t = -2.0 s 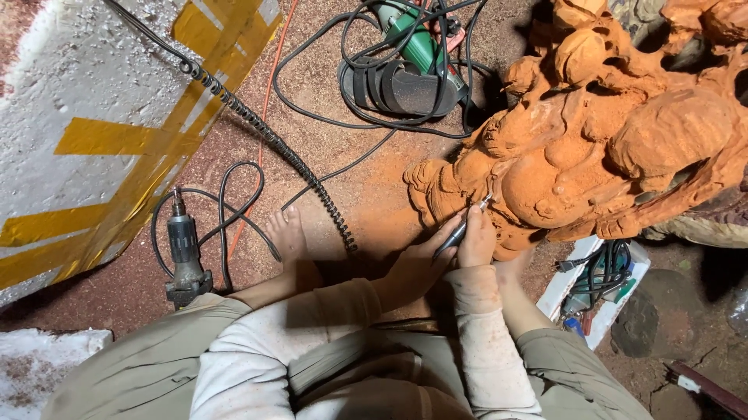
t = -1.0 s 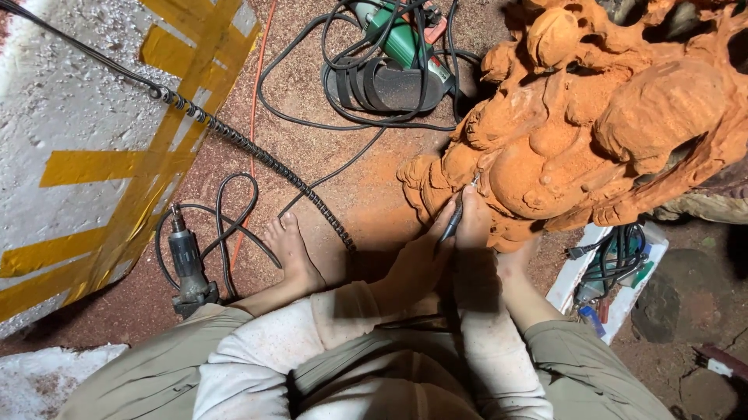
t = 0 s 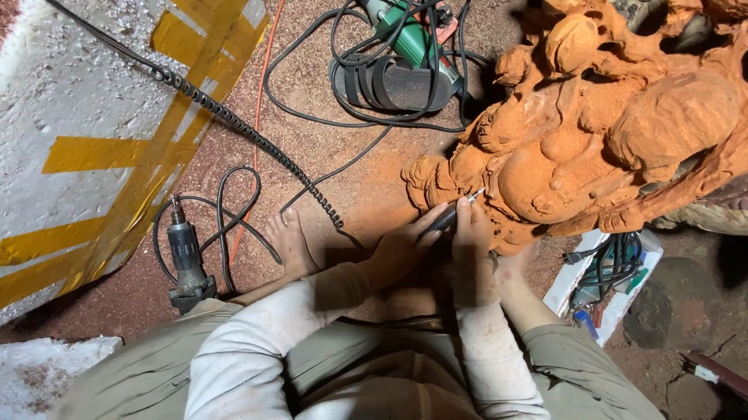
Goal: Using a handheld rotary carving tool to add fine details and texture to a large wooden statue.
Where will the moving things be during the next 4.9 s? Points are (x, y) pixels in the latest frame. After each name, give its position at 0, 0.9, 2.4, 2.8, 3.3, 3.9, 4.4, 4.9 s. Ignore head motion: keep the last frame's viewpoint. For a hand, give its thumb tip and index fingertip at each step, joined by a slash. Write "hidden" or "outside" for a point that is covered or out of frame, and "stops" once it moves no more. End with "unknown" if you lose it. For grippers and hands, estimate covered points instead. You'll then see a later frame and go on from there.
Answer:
left hand: (440, 234)/(446, 202) (444, 226)/(450, 196) (443, 221)/(448, 192) (442, 226)/(448, 197) (452, 225)/(455, 195) (445, 223)/(448, 194) (447, 227)/(451, 200) (441, 230)/(446, 202)
right hand: (460, 197)/(452, 213) (466, 189)/(458, 209) (468, 185)/(459, 202) (464, 188)/(457, 204) (468, 187)/(462, 203) (466, 189)/(458, 199) (470, 190)/(463, 202) (467, 191)/(457, 205)

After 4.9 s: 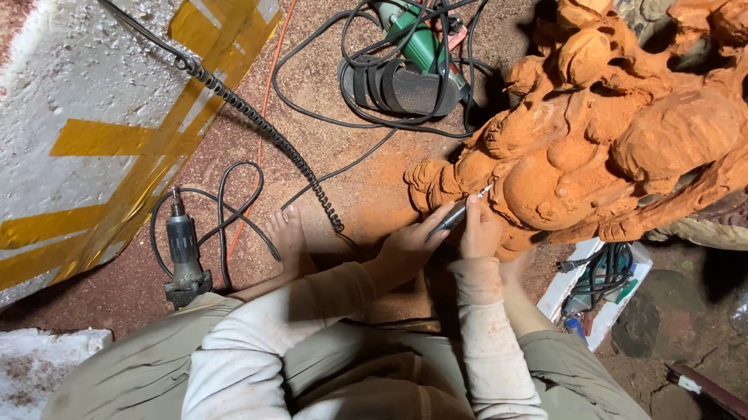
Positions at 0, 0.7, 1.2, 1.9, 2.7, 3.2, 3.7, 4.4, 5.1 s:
dark pen-shaped rotary carving tool: (453, 217) (455, 216) (465, 231) (465, 232) (469, 235) (455, 221) (456, 222) (467, 233) (474, 241)
left hand: (447, 233)/(452, 205) (450, 232)/(454, 202) (461, 243)/(466, 217) (463, 247)/(462, 223) (464, 249)/(466, 223) (444, 237)/(452, 208) (451, 237)/(458, 209) (465, 248)/(470, 215) (472, 260)/(471, 231)
right hand: (472, 196)/(461, 209) (477, 193)/(466, 211) (479, 207)/(472, 215) (477, 207)/(473, 217) (484, 207)/(471, 216) (475, 207)/(468, 216) (477, 207)/(468, 217) (480, 206)/(469, 216) (494, 212)/(478, 220)

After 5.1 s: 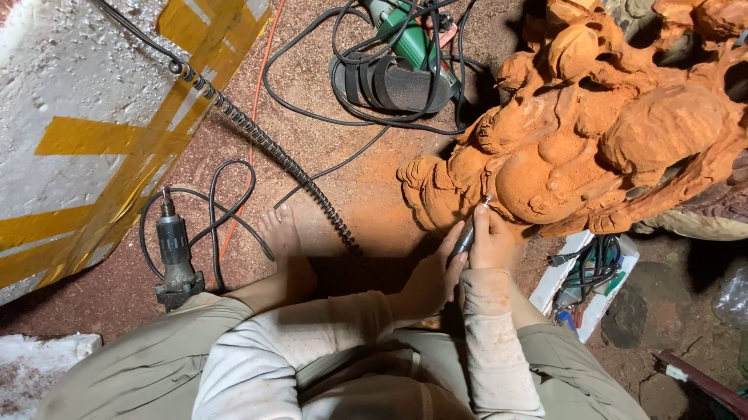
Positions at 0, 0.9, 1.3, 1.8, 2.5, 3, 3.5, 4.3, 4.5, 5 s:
dark pen-shaped rotary carving tool: (465, 237) (442, 216) (443, 208) (443, 207) (445, 208) (446, 208) (444, 210) (448, 226) (453, 227) (458, 229)
left hand: (463, 255)/(462, 227) (433, 232)/(448, 206) (438, 218)/(459, 197) (436, 218)/(457, 196) (437, 219)/(457, 196) (436, 220)/(456, 197) (434, 223)/(451, 200) (448, 242)/(451, 211) (451, 240)/(454, 212) (454, 246)/(454, 221)
right hand: (484, 207)/(469, 216) (461, 201)/(450, 215) (459, 200)/(447, 209) (460, 202)/(448, 213) (464, 198)/(451, 196) (463, 198)/(451, 194) (462, 199)/(450, 196) (462, 202)/(456, 216) (464, 205)/(463, 213) (468, 206)/(465, 213)

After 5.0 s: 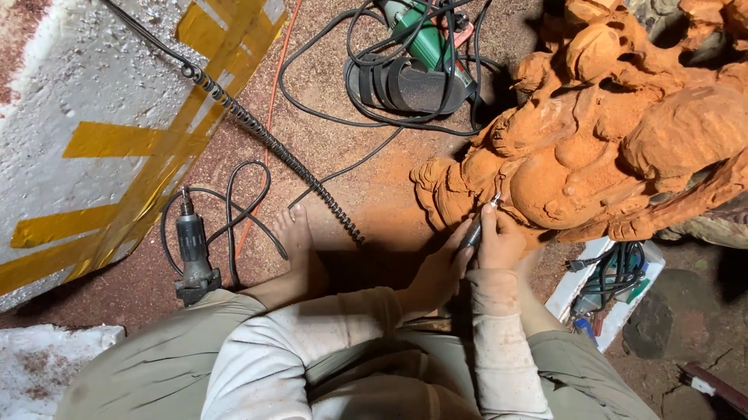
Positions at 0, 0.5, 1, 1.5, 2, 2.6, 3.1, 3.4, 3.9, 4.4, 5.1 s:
dark pen-shaped rotary carving tool: (473, 232) (476, 230) (472, 227) (450, 223) (461, 220) (464, 225) (468, 219) (466, 219) (468, 217) (471, 217) (496, 252)
left hand: (468, 249)/(469, 224) (472, 249)/(471, 222) (467, 243)/(468, 218) (449, 247)/(454, 214) (458, 247)/(464, 212) (462, 249)/(473, 215) (464, 238)/(473, 207) (465, 235)/(471, 203) (466, 234)/(473, 204) (468, 234)/(475, 204) (488, 259)/(493, 231)
right hand: (484, 208)/(481, 215) (488, 206)/(483, 217) (484, 203)/(480, 215) (466, 195)/(464, 202) (480, 191)/(464, 210) (477, 206)/(465, 222) (548, 221)/(525, 237) (484, 198)/(471, 217) (487, 196)/(474, 213) (487, 197)/(476, 216) (498, 214)/(507, 223)

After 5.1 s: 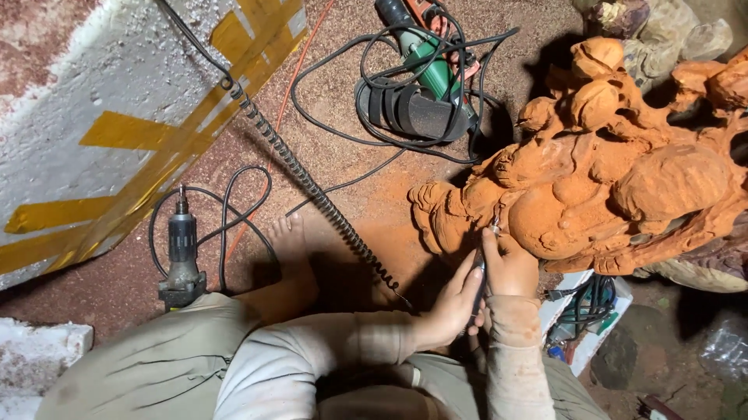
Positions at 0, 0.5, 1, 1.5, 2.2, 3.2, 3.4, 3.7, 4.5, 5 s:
dark pen-shaped rotary carving tool: (482, 268) (498, 261) (507, 257) (511, 260) (513, 261) (475, 249) (472, 247) (471, 245) (472, 248) (466, 251)
left hand: (477, 273)/(481, 248) (489, 259)/(490, 238) (495, 257)/(496, 239) (501, 258)/(499, 248) (504, 258)/(499, 248) (466, 263)/(466, 240) (461, 261)/(466, 234) (461, 262)/(468, 234) (463, 263)/(467, 236) (456, 264)/(463, 238)
right hand: (487, 233)/(491, 243) (498, 223)/(509, 246) (505, 221)/(521, 246) (508, 224)/(528, 250) (509, 224)/(527, 248) (482, 229)/(481, 247) (483, 217)/(474, 228) (485, 220)/(474, 232) (482, 224)/(470, 238) (475, 227)/(464, 246)

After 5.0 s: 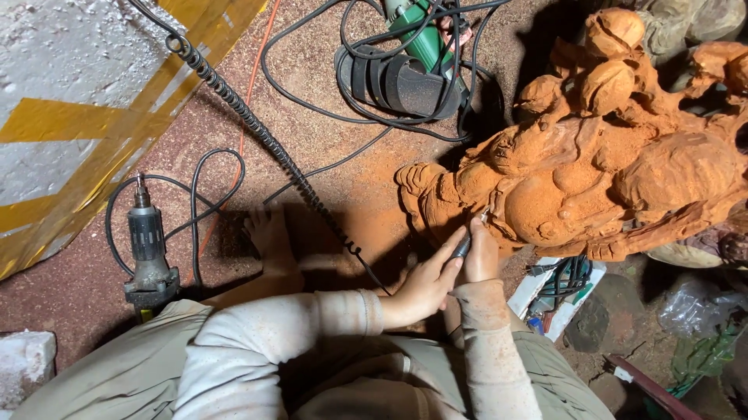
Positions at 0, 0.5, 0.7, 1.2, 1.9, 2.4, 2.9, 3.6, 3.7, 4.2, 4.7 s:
dark pen-shaped rotary carving tool: (464, 244) (482, 243) (480, 240) (477, 247) (456, 229) (454, 227) (457, 226) (453, 226) (451, 225) (441, 229) (437, 224)
left hand: (456, 261)/(463, 232) (478, 255)/(477, 229) (476, 253)/(475, 227) (475, 260)/(471, 229) (450, 245)/(460, 215) (449, 243)/(459, 215) (453, 241)/(463, 211) (447, 242)/(458, 214) (448, 241)/(458, 213) (447, 243)/(452, 209) (437, 245)/(449, 215)
right hand: (472, 216)/(459, 236) (486, 211)/(485, 236) (484, 211)/(483, 237) (484, 222)/(485, 226) (471, 211)/(465, 234) (470, 210)/(464, 228) (471, 206)/(465, 226) (466, 208)/(459, 227) (465, 208)/(459, 226) (447, 207)/(440, 219) (450, 205)/(438, 221)

